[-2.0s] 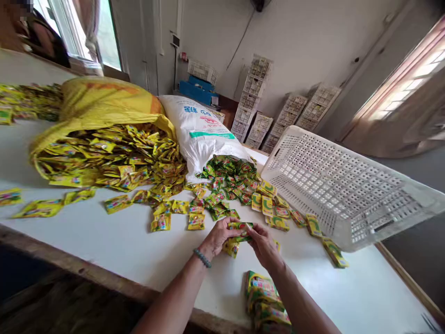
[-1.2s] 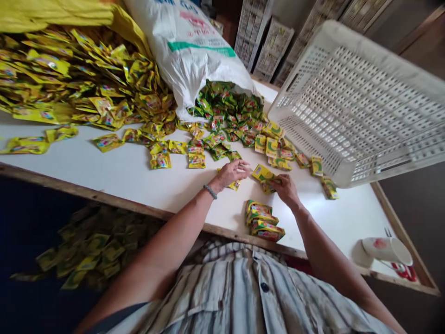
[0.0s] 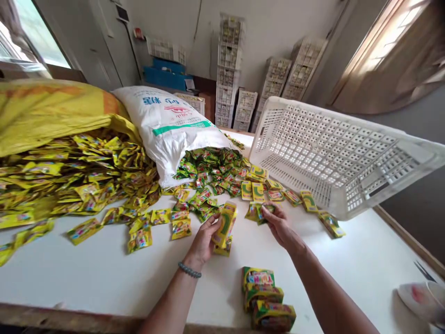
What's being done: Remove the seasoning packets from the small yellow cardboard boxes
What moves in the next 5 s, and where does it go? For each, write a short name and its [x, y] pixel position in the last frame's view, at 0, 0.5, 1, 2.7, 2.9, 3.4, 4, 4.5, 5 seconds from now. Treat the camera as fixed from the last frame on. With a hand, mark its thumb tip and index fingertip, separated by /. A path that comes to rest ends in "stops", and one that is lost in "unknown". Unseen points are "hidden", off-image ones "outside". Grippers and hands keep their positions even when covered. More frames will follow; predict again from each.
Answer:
small yellow cardboard box: [225, 224] [227, 239] [230, 246] [233, 239] [231, 239] [229, 240] [229, 247] [242, 263] [242, 263]
green and yellow seasoning packet pair: [259, 212] [247, 215] [240, 223] hidden hidden hidden hidden hidden hidden
yellow seasoning packet: [222, 247] [222, 247] [222, 247] [222, 247] [222, 247] hidden hidden [223, 243] [210, 224]
left hand: [225, 221]/[224, 216] [238, 237]/[233, 223] [242, 245]/[237, 235] [232, 224]/[224, 215] [232, 227]/[222, 216] [231, 228]/[224, 219] [234, 230]/[229, 221] [223, 239]/[214, 232] [208, 228]/[206, 214]
right hand: [263, 211]/[262, 210] [246, 210]/[247, 210] [237, 220]/[235, 216] [230, 223]/[229, 224] [232, 223]/[229, 217] [234, 223]/[234, 227] [234, 231]/[230, 231] [256, 228]/[258, 237] [223, 218]/[220, 204]

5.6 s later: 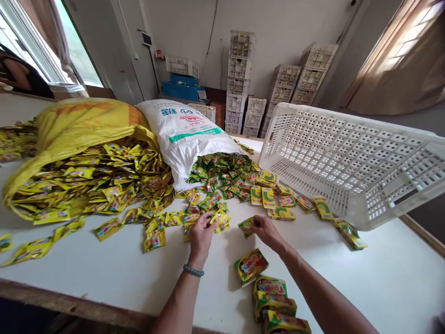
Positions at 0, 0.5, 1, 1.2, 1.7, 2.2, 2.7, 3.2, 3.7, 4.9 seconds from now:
small yellow cardboard box: [281, 213] [281, 213] [277, 213] [254, 211] [237, 214] [235, 241] [233, 242] [231, 246] [232, 237] [232, 242]
yellow seasoning packet: [220, 221] [237, 228] [285, 216] [269, 221] [245, 221] [245, 213] [239, 220] [234, 227] hidden hidden
green seasoning packet: [248, 225] [238, 224] [286, 213] [270, 218] [245, 219] [244, 212] [239, 218] [234, 225] hidden hidden
left hand: [218, 220]/[214, 212] [236, 228]/[231, 220] [257, 252]/[255, 251] [246, 230]/[244, 239] [227, 216]/[229, 221] [240, 231]/[232, 222] [242, 232]/[237, 225] [243, 233]/[239, 226] [234, 223]/[224, 213] [234, 225]/[228, 221]
right hand: [244, 227]/[250, 230] [236, 225]/[241, 226] [283, 209]/[288, 214] [267, 220]/[273, 225] [244, 218]/[249, 220] [245, 210]/[246, 214] [236, 221]/[244, 224] [238, 219]/[240, 222] [240, 218]/[241, 211] [239, 223]/[238, 234]

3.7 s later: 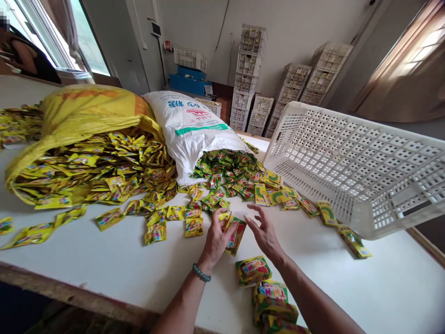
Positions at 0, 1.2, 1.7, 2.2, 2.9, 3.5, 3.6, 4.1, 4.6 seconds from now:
small yellow cardboard box: [234, 236] [234, 241] [238, 249] [250, 275] stops
small yellow cardboard box: [261, 194] [261, 194] [261, 194] [260, 188] [214, 222] [223, 230] [223, 230] [205, 224] [219, 232]
green seasoning packet: hidden hidden hidden hidden [226, 209] [237, 212] [235, 212] hidden hidden
left hand: [238, 222]/[228, 211] [237, 224]/[231, 219] [244, 230]/[238, 220] [218, 225]/[223, 212] [218, 213]/[209, 211] [227, 219]/[223, 214] [229, 220]/[225, 213] [209, 210]/[203, 206] [225, 220]/[220, 217]
right hand: [244, 218]/[245, 210] [243, 223]/[241, 234] [247, 225]/[241, 236] [263, 200]/[256, 194] [222, 204]/[228, 203] [235, 212]/[236, 213] [233, 211]/[233, 212] [224, 223]/[229, 218] unknown

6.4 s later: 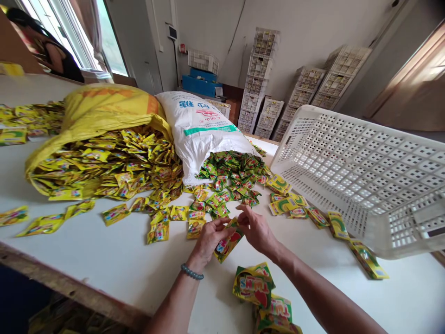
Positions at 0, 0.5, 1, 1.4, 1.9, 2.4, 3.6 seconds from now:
small yellow cardboard box: [228, 241] [232, 241] [228, 238] [232, 240] [232, 241] [248, 257] outside
left hand: [237, 229]/[234, 221] [239, 229]/[234, 215] [236, 223]/[230, 217] [236, 225]/[228, 218] [237, 225]/[233, 219] [259, 245]/[253, 231] outside
right hand: [243, 225]/[237, 210] [237, 224]/[233, 208] [236, 226]/[236, 230] [237, 221]/[234, 228] [240, 227]/[234, 225] [271, 257]/[265, 238] [45, 329]/[78, 269]

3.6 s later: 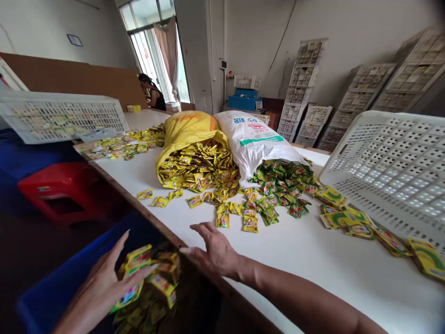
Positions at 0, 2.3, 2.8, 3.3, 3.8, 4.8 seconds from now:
small yellow cardboard box: hidden hidden hidden [330, 253] [276, 283] [262, 271]
green seasoning packet: hidden hidden [325, 269] [325, 269] [320, 270] [268, 253]
right hand: [184, 253]/[191, 227] [314, 187]/[312, 184] [327, 200]/[319, 196] [352, 249]/[352, 258] [326, 272]/[329, 277] [281, 261]/[286, 258]

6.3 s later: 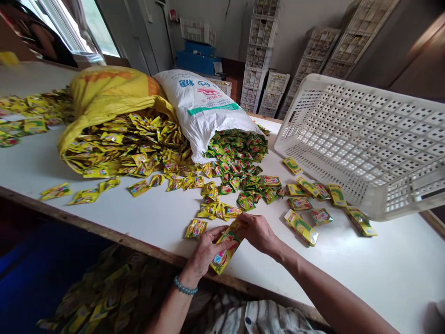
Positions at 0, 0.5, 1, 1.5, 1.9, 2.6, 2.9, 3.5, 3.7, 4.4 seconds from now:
small yellow cardboard box: [226, 250] [224, 246] [221, 242] [225, 248] [226, 249] [185, 259] [122, 286] hidden hidden hidden
small yellow cardboard box: [301, 227] [301, 227] [301, 227] [301, 227] [301, 227] [301, 227] [296, 225] [206, 224] [229, 236] [231, 247]
green seasoning packet: hidden hidden [253, 223] [253, 223] [253, 223] [253, 223] [253, 223] [252, 227] [253, 224] [248, 232]
left hand: [236, 242]/[237, 230] [233, 237]/[233, 223] [223, 228]/[217, 218] [228, 233]/[220, 223] [230, 234]/[224, 224] [189, 238]/[186, 231] [181, 239]/[175, 230] [222, 231]/[222, 222] [232, 242]/[231, 226] [238, 238]/[234, 237]
right hand: [241, 230]/[239, 228] [231, 223]/[232, 231] [229, 229]/[228, 228] [232, 229]/[230, 234] [233, 230]/[235, 235] [252, 235]/[248, 222] [298, 232]/[301, 221] [249, 227]/[245, 218] [251, 224]/[252, 216] [245, 232]/[244, 235]

